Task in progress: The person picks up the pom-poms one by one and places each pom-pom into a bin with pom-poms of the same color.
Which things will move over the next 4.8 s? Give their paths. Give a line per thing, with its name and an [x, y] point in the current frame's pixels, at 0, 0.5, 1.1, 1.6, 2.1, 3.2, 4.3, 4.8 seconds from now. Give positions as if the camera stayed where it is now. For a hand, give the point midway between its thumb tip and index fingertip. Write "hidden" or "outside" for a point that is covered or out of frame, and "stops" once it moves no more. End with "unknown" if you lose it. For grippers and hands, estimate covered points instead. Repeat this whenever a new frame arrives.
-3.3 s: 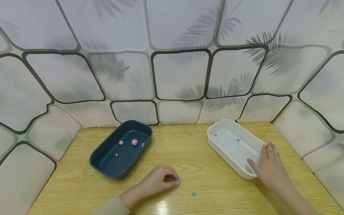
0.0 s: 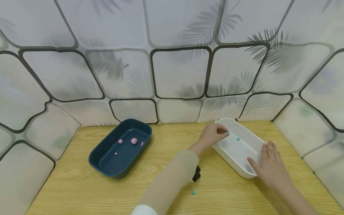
larger teal pom-pom: [228, 133] [228, 135] [236, 147] [236, 147] hidden hidden hidden hidden
left hand: [228, 133] [228, 135] [227, 133] [226, 133] [219, 134] [202, 144] [195, 161] [194, 170]

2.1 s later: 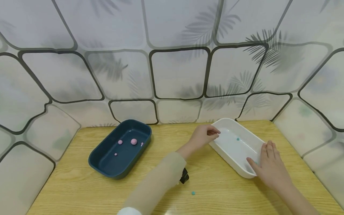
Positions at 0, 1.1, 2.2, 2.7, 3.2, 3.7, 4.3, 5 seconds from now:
left hand: [219, 134] [202, 145] [194, 161] [194, 171] [193, 180] [194, 190] [194, 193] [195, 193]

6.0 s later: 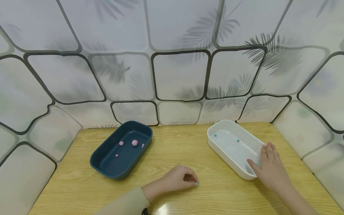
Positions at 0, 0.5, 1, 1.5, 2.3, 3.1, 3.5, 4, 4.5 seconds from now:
small teal pom-pom: [197, 184] [199, 174] [208, 165] [219, 152] [226, 135] [227, 133] [223, 140] stops
left hand: [198, 185] [200, 174] [209, 165] [219, 153] [227, 136] [226, 133] [224, 132] [224, 131] [219, 133]

